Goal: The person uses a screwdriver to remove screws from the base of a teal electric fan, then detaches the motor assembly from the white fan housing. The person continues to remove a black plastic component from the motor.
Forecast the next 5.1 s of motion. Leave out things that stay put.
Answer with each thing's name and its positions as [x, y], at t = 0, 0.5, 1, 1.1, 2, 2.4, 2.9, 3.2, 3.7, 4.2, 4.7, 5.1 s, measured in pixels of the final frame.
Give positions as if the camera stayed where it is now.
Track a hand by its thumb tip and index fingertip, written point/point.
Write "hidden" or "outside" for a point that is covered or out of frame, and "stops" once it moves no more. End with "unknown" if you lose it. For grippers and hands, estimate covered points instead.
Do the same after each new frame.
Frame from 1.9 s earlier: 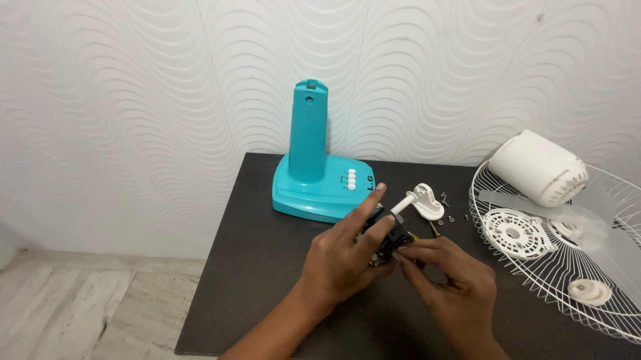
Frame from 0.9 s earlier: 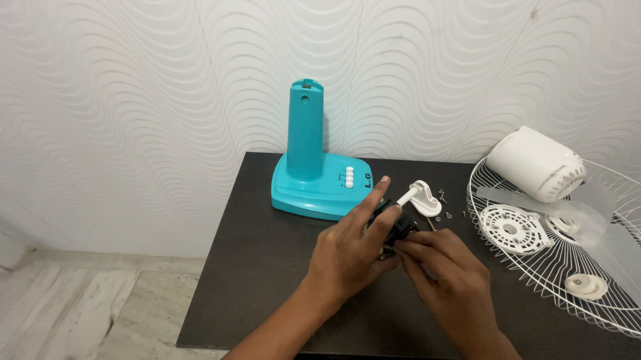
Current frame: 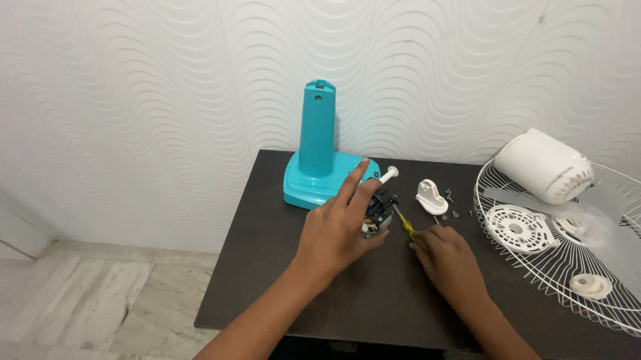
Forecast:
black and metal fan motor with white knob: [375, 210] [372, 211] [377, 214] [377, 215] [384, 219] [383, 221] [381, 221] [384, 221] [380, 224] [376, 228] stops
yellow-handled screwdriver: [408, 227] [449, 208] [435, 229] [430, 226] [434, 232] [424, 229] [422, 241] [424, 232] [425, 244] [423, 259] [419, 262] [415, 264]
left hand: [382, 235]/[374, 184] [380, 237]/[371, 184] [384, 239]/[377, 190] [385, 239]/[378, 190] [385, 245]/[387, 197] [387, 244]/[387, 199] [385, 246]/[387, 200] [387, 244]/[388, 199] [378, 247]/[387, 207] [380, 236]/[392, 219] stops
right hand: [415, 247]/[415, 236] [450, 220]/[451, 207] [432, 239]/[430, 222] [425, 236]/[424, 220] [415, 234]/[433, 223] [439, 235]/[438, 215] [426, 228]/[462, 245] [443, 227]/[448, 224] [446, 252]/[455, 240] [428, 275]/[438, 258] [428, 271]/[442, 264] [419, 273]/[438, 264]

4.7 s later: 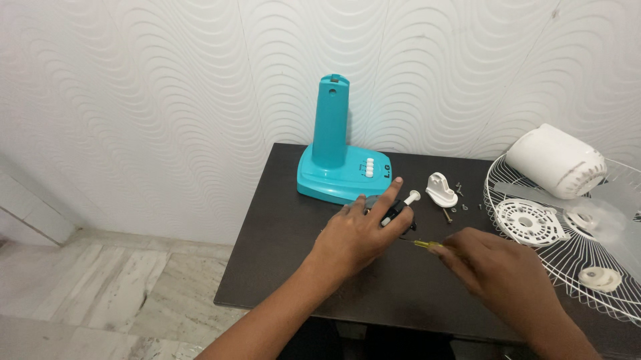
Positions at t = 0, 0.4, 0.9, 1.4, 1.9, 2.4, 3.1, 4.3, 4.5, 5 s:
black and metal fan motor with white knob: [388, 216] [386, 217] [387, 217] [387, 217] [386, 215] [385, 217] [384, 216] [384, 217] [384, 219] [385, 229]
yellow-handled screwdriver: [430, 246] [425, 247] [432, 249] [432, 248] [428, 246] [422, 245] [428, 244] [419, 248] [414, 250] [429, 263]
left hand: [391, 225]/[404, 209] [392, 224]/[403, 209] [390, 227]/[404, 211] [391, 225]/[403, 209] [393, 221]/[401, 205] [391, 223]/[401, 208] [391, 222]/[401, 206] [382, 226]/[399, 209] [385, 228]/[397, 212] [403, 242]/[421, 230]
right hand: [438, 256]/[453, 249] [430, 257]/[448, 249] [429, 258]/[444, 242] [429, 259]/[442, 241] [429, 258]/[442, 247] [427, 255]/[441, 245] [426, 258]/[438, 242] [414, 260]/[417, 242] [415, 257]/[413, 243] [425, 273]/[422, 257]

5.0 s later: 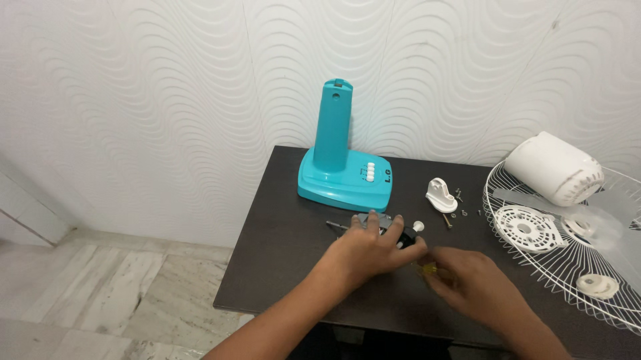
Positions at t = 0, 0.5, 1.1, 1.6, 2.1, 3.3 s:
black and metal fan motor with white knob: [386, 233] [390, 239] [388, 237] [387, 235] [388, 237] [390, 216]
yellow-handled screwdriver: [429, 268] [422, 254] [421, 253] [425, 253] [421, 248] [458, 249]
left hand: [404, 246]/[421, 235] [373, 249]/[427, 221] [382, 244]/[424, 224] [397, 236]/[425, 226] [378, 245]/[421, 217] [380, 240]/[411, 199]
right hand: [425, 277]/[422, 261] [426, 268]/[424, 249] [423, 260]/[418, 246] [426, 254]/[424, 256] [431, 263]/[427, 248] [451, 257]/[453, 245]

